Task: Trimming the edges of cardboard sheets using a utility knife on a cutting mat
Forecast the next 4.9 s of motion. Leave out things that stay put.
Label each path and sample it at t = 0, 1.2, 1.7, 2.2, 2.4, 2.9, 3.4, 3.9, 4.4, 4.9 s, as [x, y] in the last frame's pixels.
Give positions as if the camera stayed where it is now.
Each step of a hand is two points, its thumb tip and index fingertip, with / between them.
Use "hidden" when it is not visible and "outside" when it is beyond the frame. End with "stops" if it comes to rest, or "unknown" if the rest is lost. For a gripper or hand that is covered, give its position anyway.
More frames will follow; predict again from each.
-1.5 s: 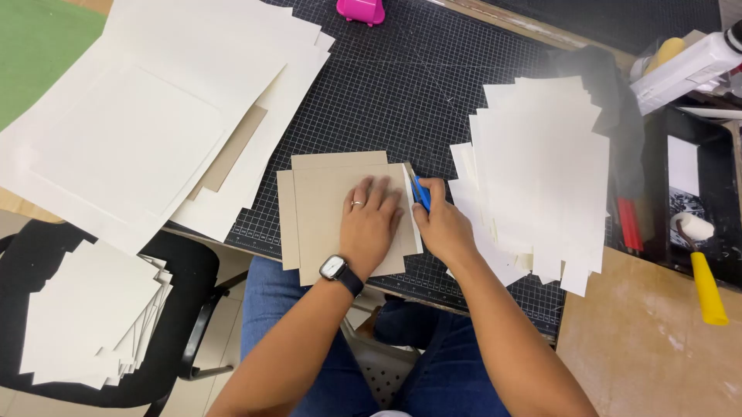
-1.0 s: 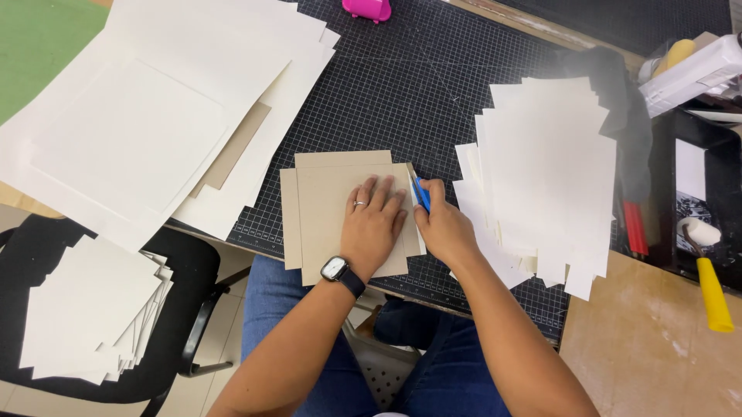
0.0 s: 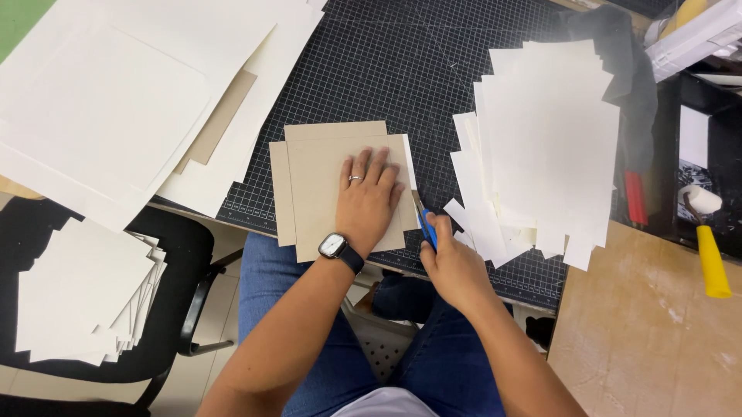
blue utility knife: [427, 225] [459, 237] [479, 196] [400, 233] [434, 234] [446, 228] [494, 223] [486, 185] [475, 189] [373, 131]
notched cardboard with white backing: [335, 189] [341, 190] [341, 190] [333, 236] [210, 262] [30, 303] [56, 297] stops
notched cardboard with white backing: [110, 102] [110, 102] [110, 102] [110, 102] [110, 102] [110, 102] [108, 86] [257, 103] [297, 158] [294, 155]
thin white paper strip: [410, 171] [410, 171] [449, 166] hidden hidden hidden hidden hidden hidden hidden
left hand: [401, 187]/[395, 169] [377, 188]/[379, 181] [270, 234]/[260, 219] [299, 256]/[307, 252] [165, 317]/[181, 305] [110, 305]/[31, 286] [49, 169]/[95, 143] [113, 74]/[108, 65] [221, 108]/[170, 75] [350, 154]/[346, 129]
right hand: [426, 249]/[428, 229] [458, 259]/[457, 235] [473, 205]/[485, 184] [394, 251]/[400, 217] [429, 245]/[444, 223] [441, 230]/[458, 211] [491, 221]/[511, 205] [486, 181]/[500, 160] [471, 189]/[490, 168] [369, 150]/[376, 126]

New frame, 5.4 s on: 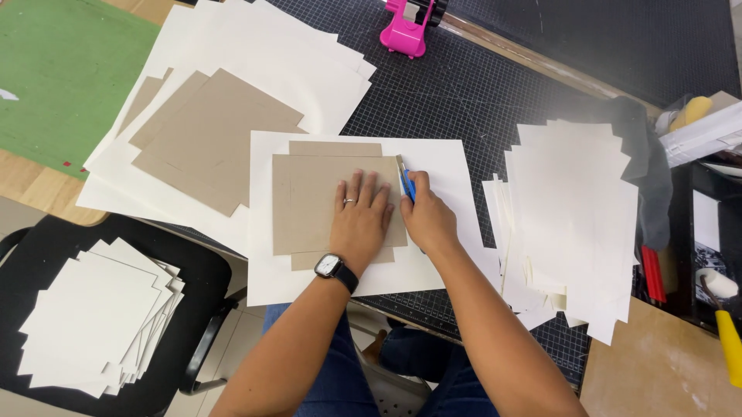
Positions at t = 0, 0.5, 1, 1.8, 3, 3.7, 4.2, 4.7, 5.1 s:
blue utility knife: [407, 182] [408, 187] [409, 212] [420, 276] [452, 282] [513, 311] [483, 319] [473, 267] [448, 248]
notched cardboard with white backing: [336, 203] [336, 203] [336, 203] [336, 203] [340, 200] [371, 177] [399, 184] [413, 204] [406, 187]
wide white paper offcut: hidden hidden hidden [442, 207] [444, 208] [343, 318] [257, 183] [308, 206] [296, 206]
left hand: [391, 208]/[387, 186] [393, 209]/[389, 185] [392, 208]/[388, 185] [392, 208]/[388, 186] [315, 259]/[303, 263] [315, 162]/[319, 126] [388, 89]/[411, 74] [356, 259]/[362, 230] [372, 246]/[383, 227]
right hand: [405, 198]/[409, 180] [410, 204]/[411, 187] [410, 229]/[412, 209] [420, 297]/[423, 274] [444, 288]/[459, 265] [511, 316]/[529, 292] [477, 329]/[489, 301] [476, 261]/[491, 245] [442, 252]/[456, 230]

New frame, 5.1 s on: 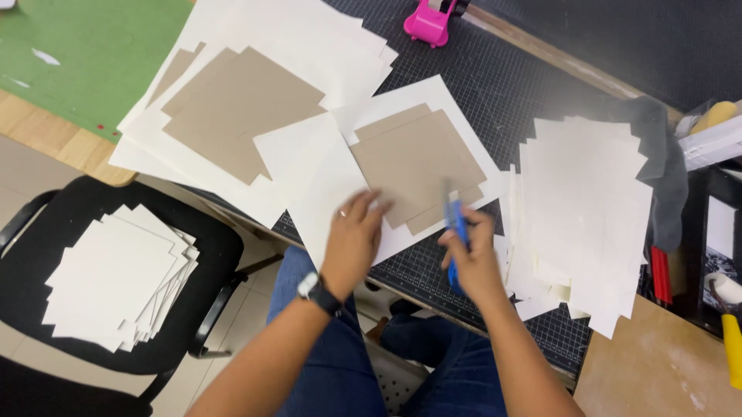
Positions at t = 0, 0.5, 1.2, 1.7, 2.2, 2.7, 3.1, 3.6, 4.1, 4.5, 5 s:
blue utility knife: [456, 232] [408, 249] [422, 272] [421, 301] [572, 286] [632, 292] [582, 256] [449, 190] [443, 190] [442, 190] [448, 247]
notched cardboard with white backing: [419, 169] [416, 168] [416, 168] [416, 168] [415, 162] [403, 170] [391, 202] stops
wide white paper offcut: [311, 180] [314, 183] [314, 183] [317, 210] [504, 213] [575, 213] stops
left hand: [381, 225]/[394, 206] [376, 216]/[383, 191] [377, 212]/[381, 190] [335, 290]/[354, 262] [440, 236]/[451, 219] [468, 205]/[474, 189] [433, 234]/[437, 209] [433, 213]/[430, 191] stops
right hand: [449, 234]/[465, 214] [411, 267]/[409, 240] [432, 305]/[428, 275] [403, 296]/[415, 289] [547, 275]/[574, 273] [588, 267]/[637, 286] [566, 255]/[591, 245] [449, 209]/[454, 178] [445, 210]/[448, 180] [446, 212]/[447, 182] [452, 272]/[451, 237]

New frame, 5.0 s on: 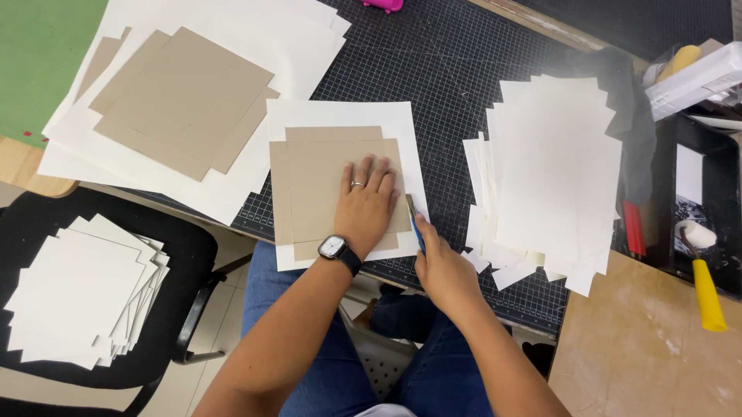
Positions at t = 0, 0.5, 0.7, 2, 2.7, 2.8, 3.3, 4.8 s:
blue utility knife: [416, 228] [426, 274] [432, 297] [424, 258] [430, 277] [434, 284] [416, 203] [402, 252]
notched cardboard with white backing: [337, 191] [337, 191] [337, 191] [337, 191] [337, 191] [337, 191] [345, 187] [386, 151]
long white paper strip: hidden [422, 174] [422, 174] [422, 174] [422, 174] [422, 174] [419, 163] [352, 219]
left hand: [396, 194]/[392, 175] [398, 190]/[392, 174] [398, 191]/[392, 176] [398, 236]/[398, 203] [400, 233]/[398, 201] [402, 233]/[400, 201] [314, 201]/[272, 180] [351, 167]/[355, 154]
right hand: [423, 254]/[419, 218] [428, 307]/[429, 263] [435, 332]/[435, 289] [421, 280]/[424, 241] [434, 302]/[429, 262] [436, 312]/[434, 269] [413, 223]/[416, 184] [398, 275]/[401, 237]

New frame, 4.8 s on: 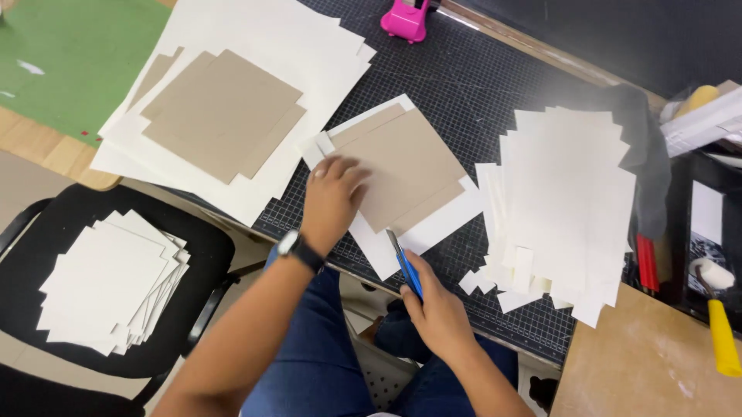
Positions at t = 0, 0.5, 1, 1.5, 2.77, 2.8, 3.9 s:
blue utility knife: [407, 266] [389, 247] [400, 267] [439, 312] [554, 295] [532, 287] [457, 209]
notched cardboard with white backing: [398, 170] [391, 170] [391, 170] [391, 170] [397, 179] [397, 182] [380, 213]
long white paper strip: [362, 232] [346, 209] [346, 209] [344, 218] hidden hidden hidden
left hand: [364, 183]/[369, 172] [359, 216]/[357, 193] [355, 215]/[353, 193] [352, 226]/[346, 200] [380, 164]/[355, 133] [379, 168]/[353, 135] [429, 222]/[433, 205]
right hand: [402, 288]/[407, 252] [393, 269]/[386, 236] [411, 292]/[400, 258] [427, 331]/[448, 282] [531, 285]/[552, 288] [514, 277]/[534, 276] [450, 225]/[458, 203]

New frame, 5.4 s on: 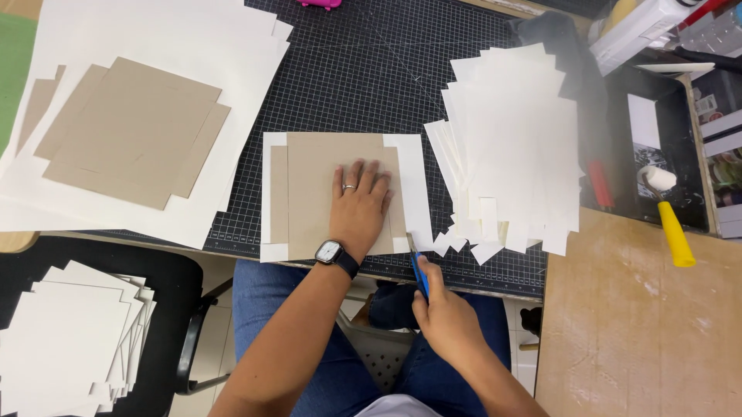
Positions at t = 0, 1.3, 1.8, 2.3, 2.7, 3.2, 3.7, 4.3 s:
blue utility knife: [419, 269] [408, 200] [390, 231] [388, 230] [379, 230] [408, 244] [408, 284] [570, 244]
notched cardboard with white backing: [336, 196] [326, 224] [365, 126] [357, 146] [356, 146] [356, 146] [356, 146] [363, 147]
short white paper strip: [414, 192] [393, 280] [328, 211] [319, 203] [316, 202] [316, 202] [342, 253] [522, 222]
left hand: [390, 192]/[386, 177] [317, 270]/[292, 254] [330, 110]/[325, 76] [335, 196]/[331, 173] [337, 202]/[332, 176] [336, 198]/[324, 170] [363, 259]/[356, 231] [335, 160]/[329, 136]
right hand: [417, 295]/[421, 259] [405, 223]/[407, 201] [380, 237]/[387, 223] [389, 247]/[378, 211] [390, 246]/[376, 216] [423, 264]/[405, 234] [385, 289]/[402, 284] [549, 241]/[573, 245]

